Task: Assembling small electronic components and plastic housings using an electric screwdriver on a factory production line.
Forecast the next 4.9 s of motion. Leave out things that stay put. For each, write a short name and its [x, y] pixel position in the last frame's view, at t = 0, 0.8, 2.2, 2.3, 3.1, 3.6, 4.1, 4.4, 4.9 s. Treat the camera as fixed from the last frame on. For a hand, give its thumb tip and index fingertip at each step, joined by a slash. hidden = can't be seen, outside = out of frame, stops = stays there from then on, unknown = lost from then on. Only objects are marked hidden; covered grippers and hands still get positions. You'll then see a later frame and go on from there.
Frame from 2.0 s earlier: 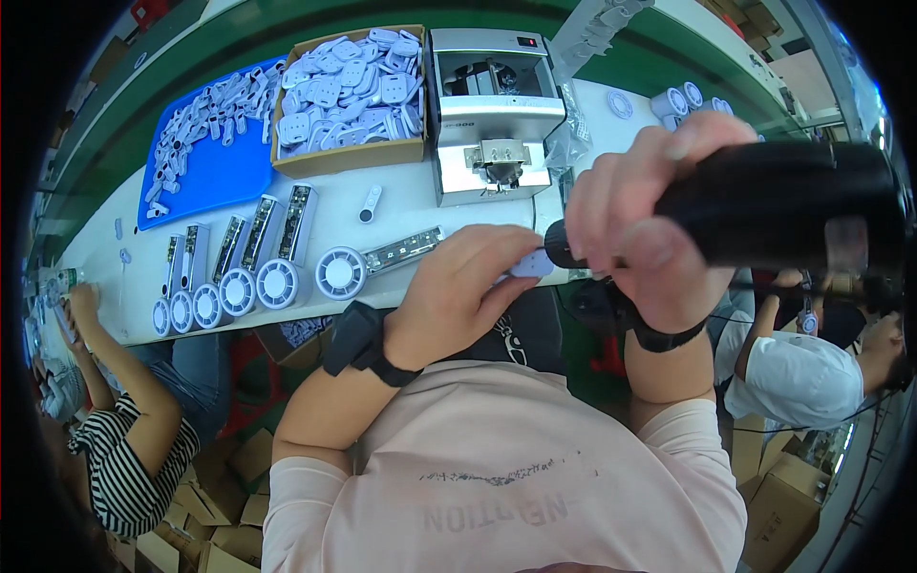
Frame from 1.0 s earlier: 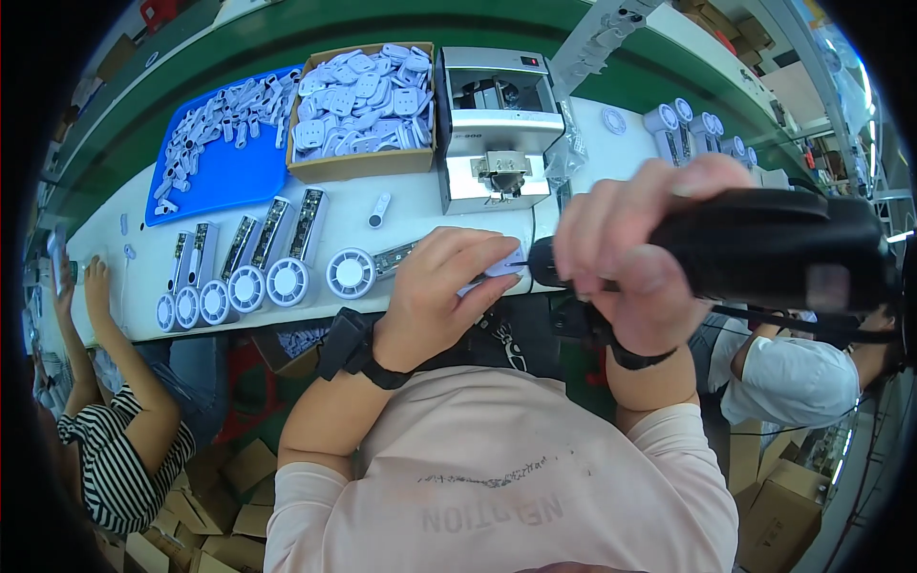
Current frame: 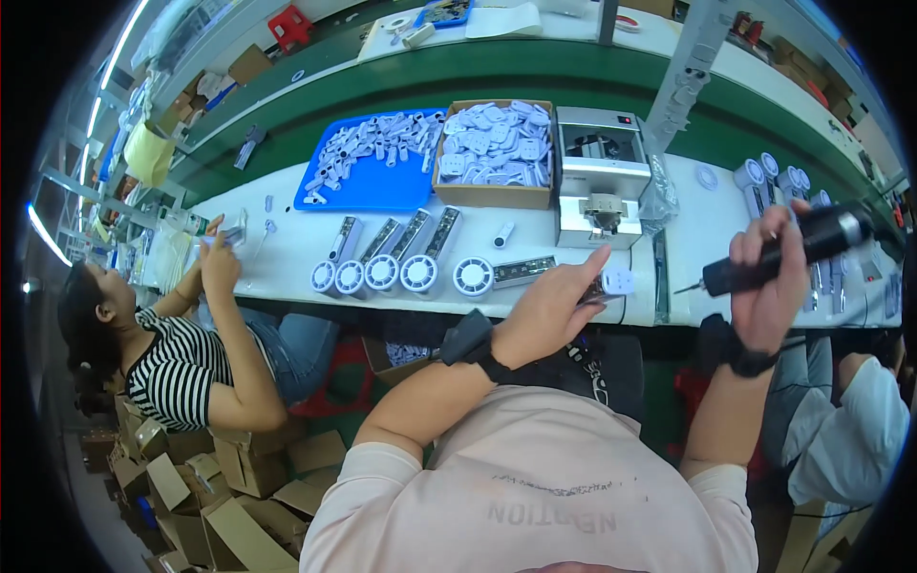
black electric screwdriver: [781, 251] [721, 259] stops
lavender handheld fan: [602, 286] [538, 295] [575, 308] [575, 308] [581, 312] [581, 308] [583, 306] [580, 306] [580, 313]
small lavender cover with black button: [503, 233] [503, 233] [585, 302] [586, 302] [588, 306] [586, 301] [589, 300] [585, 302] [585, 308]
left hand: [599, 309]/[614, 263] [527, 312]/[534, 280] [572, 321]/[581, 292] [572, 321]/[580, 292] [569, 321]/[584, 301] [568, 314]/[580, 295] [575, 310]/[583, 292] [570, 313]/[579, 294] [568, 313]/[577, 297]
right hand: [795, 235]/[797, 211] [650, 252]/[652, 219] [597, 316]/[594, 300] [597, 315]/[594, 299] [607, 316]/[619, 307] [604, 306]/[611, 301] [610, 307]/[616, 303] [603, 315]/[614, 305] [595, 324]/[606, 307]

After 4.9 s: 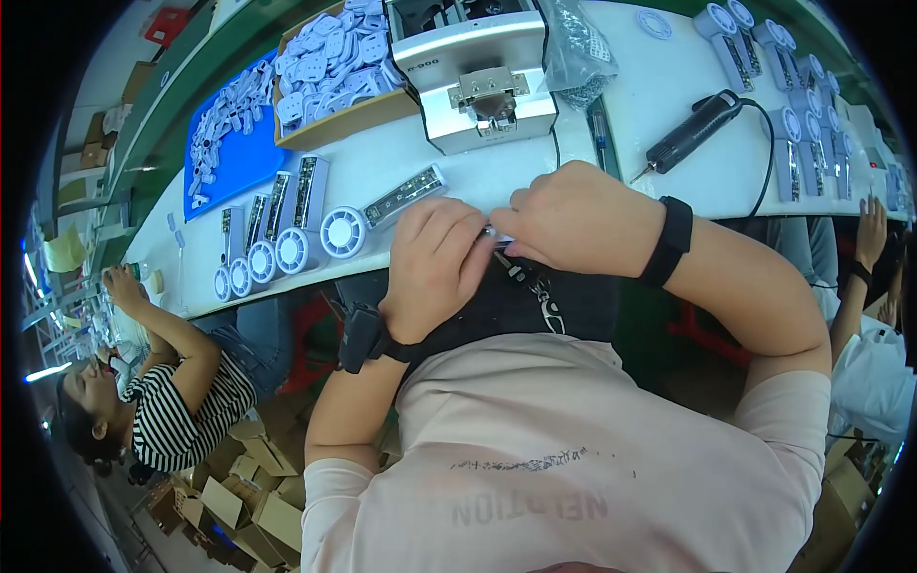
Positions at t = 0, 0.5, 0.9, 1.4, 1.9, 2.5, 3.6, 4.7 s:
lavender handheld fan: [496, 239] [494, 237] [493, 232] [490, 231] [496, 235] [497, 236] [514, 221] [516, 228]
small lavender cover with black button: [499, 232] [500, 231] [497, 225] [512, 207] [505, 228] [504, 229] [524, 213] [524, 220]
left hand: [482, 240]/[484, 220] [493, 248]/[491, 225] [490, 241]/[490, 220] [492, 244]/[488, 209] [493, 244]/[492, 216] [490, 245]/[489, 221] [500, 253]/[511, 213] [515, 250]/[518, 219]
right hand: [519, 249]/[530, 223] [519, 241]/[536, 223] [525, 233]/[540, 220] [539, 229]/[557, 209] [533, 235]/[547, 220] [533, 237]/[545, 222] [537, 242]/[535, 209] [546, 244]/[532, 207]

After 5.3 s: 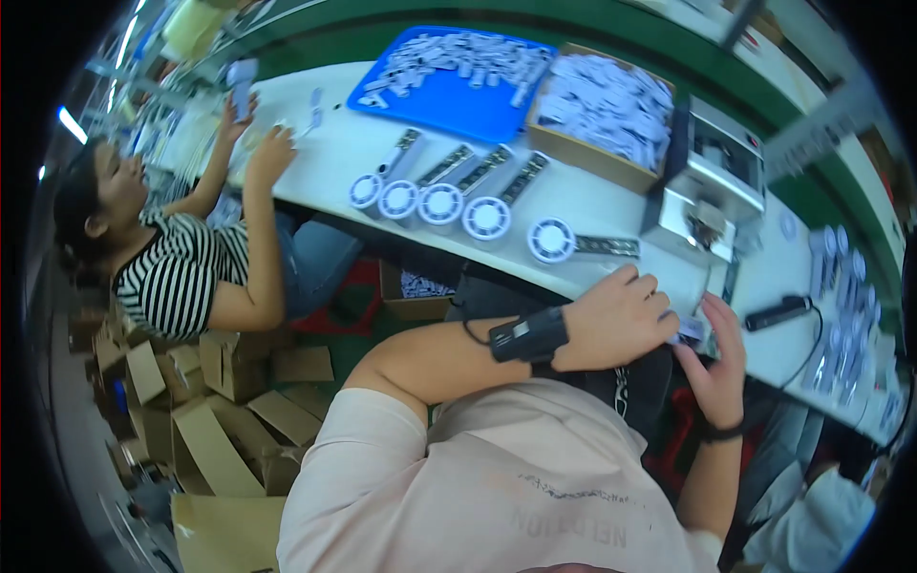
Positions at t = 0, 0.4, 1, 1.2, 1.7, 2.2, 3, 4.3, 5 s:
lavender handheld fan: [679, 329] [362, 115] hidden hidden hidden hidden hidden hidden hidden
lavender handheld fan: [579, 244] [579, 244] [593, 257] [648, 292] [659, 282] [648, 284] [644, 294] [636, 314] [341, 120]
small lavender cover with black button: [686, 328] [358, 122] hidden hidden hidden hidden hidden hidden hidden
small lavender cover with black button: hidden hidden hidden hidden [627, 301] [671, 290] [651, 293] [647, 311] [341, 120]
left hand: [644, 337]/[661, 319] [375, 132]/[364, 115] [461, 88]/[449, 77] [477, 79]/[469, 74] [594, 272]/[596, 277] [621, 295]/[631, 274] [634, 301]/[650, 285] [627, 328]/[643, 302] [352, 137]/[338, 121]
right hand: [688, 346]/[701, 308] [668, 316]/[675, 282] [620, 286]/[619, 255] [654, 314]/[660, 281] [649, 339]/[669, 304] [674, 312]/[681, 296] [661, 310]/[675, 303] [650, 338]/[654, 306] [592, 253]/[583, 217]

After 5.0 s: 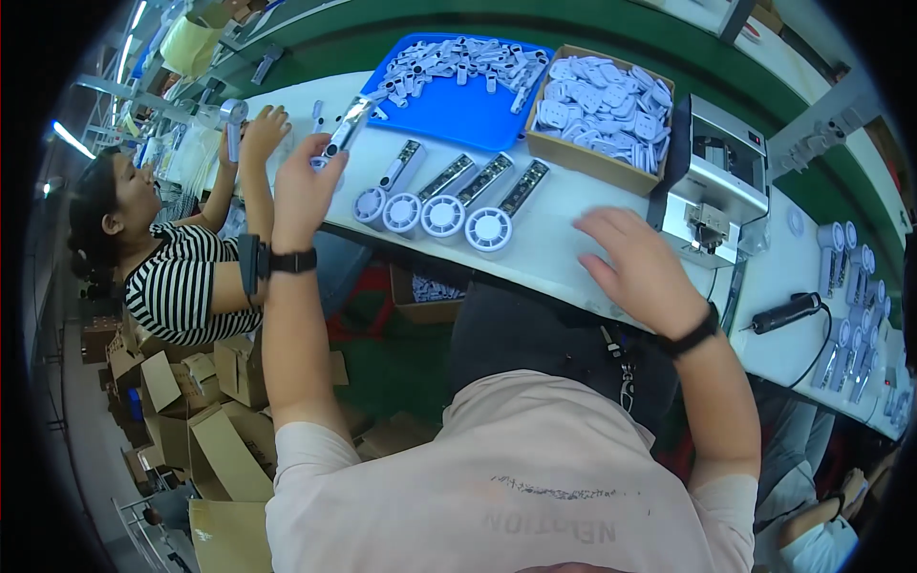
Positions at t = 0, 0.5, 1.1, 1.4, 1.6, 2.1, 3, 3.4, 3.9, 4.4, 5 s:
lavender handheld fan: [338, 139] [351, 162] [345, 165] stops
lavender handheld fan: [504, 209] [508, 227] [648, 290] [648, 285] [648, 285] [633, 295] [637, 298] [667, 313] [664, 293] [664, 289] [645, 311]
small lavender cover with black button: [338, 140] [351, 160] stops
small lavender cover with black button: hidden hidden hidden [638, 295] [669, 305] [643, 295] [640, 299] [669, 312] [666, 291] [666, 287] [651, 305]
left hand: [351, 154]/[336, 138] [366, 124]/[349, 113] [482, 87]/[477, 82] [630, 324]/[637, 298] [646, 331]/[662, 299] [629, 309]/[648, 281] [635, 310]/[644, 296] [647, 314]/[646, 306] [651, 298]/[645, 287] [653, 293]/[648, 287] [634, 318]/[642, 298]
right hand: [594, 262]/[584, 226] [540, 231]/[521, 205] [666, 313]/[683, 272] [639, 321]/[645, 289] [672, 322]/[676, 298] [654, 315]/[655, 301] [670, 316]/[676, 312] [681, 321]/[692, 318] [679, 304]/[690, 299] [678, 298]/[689, 294] [654, 319]/[662, 300]

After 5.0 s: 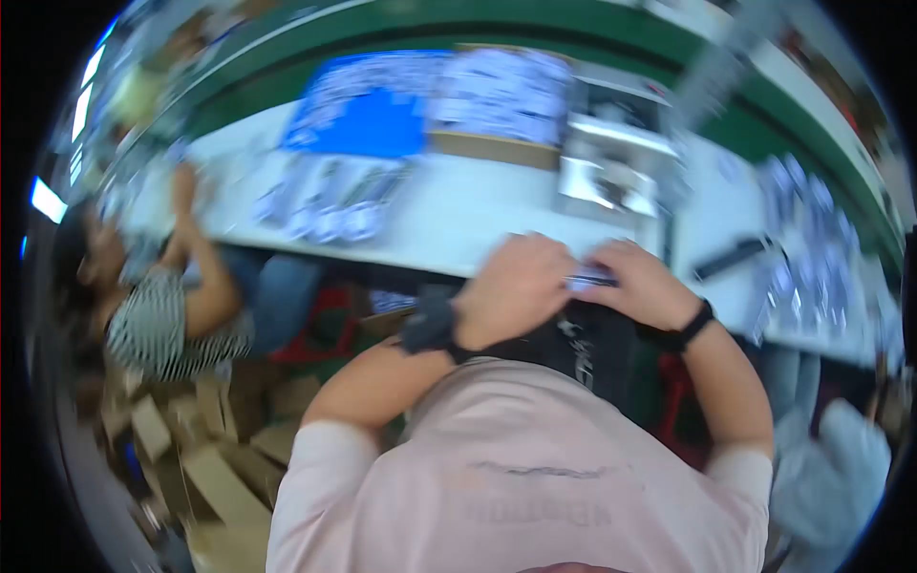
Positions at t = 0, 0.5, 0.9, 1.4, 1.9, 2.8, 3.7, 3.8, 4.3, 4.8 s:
lavender handheld fan: [580, 281] [575, 292] [584, 284] [264, 153] [269, 177] stops
lavender handheld fan: [372, 208] [372, 208] [372, 208] [372, 208] [406, 206] [585, 252] [582, 266] [583, 265] [591, 263] [587, 270]
small lavender cover with black button: [587, 275] [581, 287] [592, 281] [264, 153] [271, 170] stops
small lavender cover with black button: hidden hidden hidden hidden hidden [553, 267] [592, 267] [594, 266] [593, 262] [589, 269]
left hand: [568, 288]/[573, 268] [568, 304]/[581, 274] [572, 294]/[581, 272] [282, 164]/[269, 149] [274, 166]/[264, 160] [551, 295]/[556, 252] [576, 278]/[585, 255] [577, 276]/[585, 256] [578, 275]/[583, 260] [566, 281]/[579, 271]
right hand: [591, 287]/[598, 268] [590, 307]/[593, 276] [598, 297]/[598, 271] [517, 239]/[513, 208] [436, 200]/[416, 179] [564, 295]/[572, 258] [599, 279]/[602, 261] [607, 278]/[611, 260] [609, 281]/[609, 268] [601, 287]/[604, 270]

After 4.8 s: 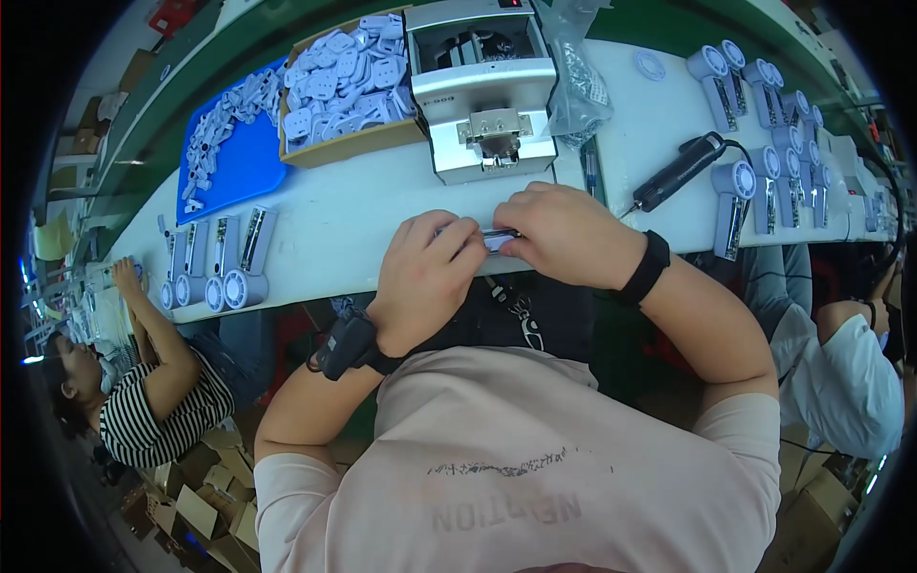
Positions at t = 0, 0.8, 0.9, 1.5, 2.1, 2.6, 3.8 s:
lavender handheld fan: [487, 242] [492, 263] [492, 268] [492, 273] [490, 270] [459, 225] [462, 295]
small lavender cover with black button: [493, 236] [497, 255] [497, 259] [497, 263] [496, 263] [464, 224] [469, 281]
left hand: [472, 259]/[479, 246] [490, 282]/[489, 243] [487, 284]/[489, 242] [489, 285]/[494, 246] [488, 287]/[492, 246] [452, 243]/[454, 208] [466, 312]/[473, 272]
right hand: [515, 251]/[512, 229] [519, 277]/[505, 242] [519, 277]/[505, 241] [518, 279]/[505, 251] [521, 276]/[510, 245] [676, 162]/[704, 175] [476, 286]/[493, 269]

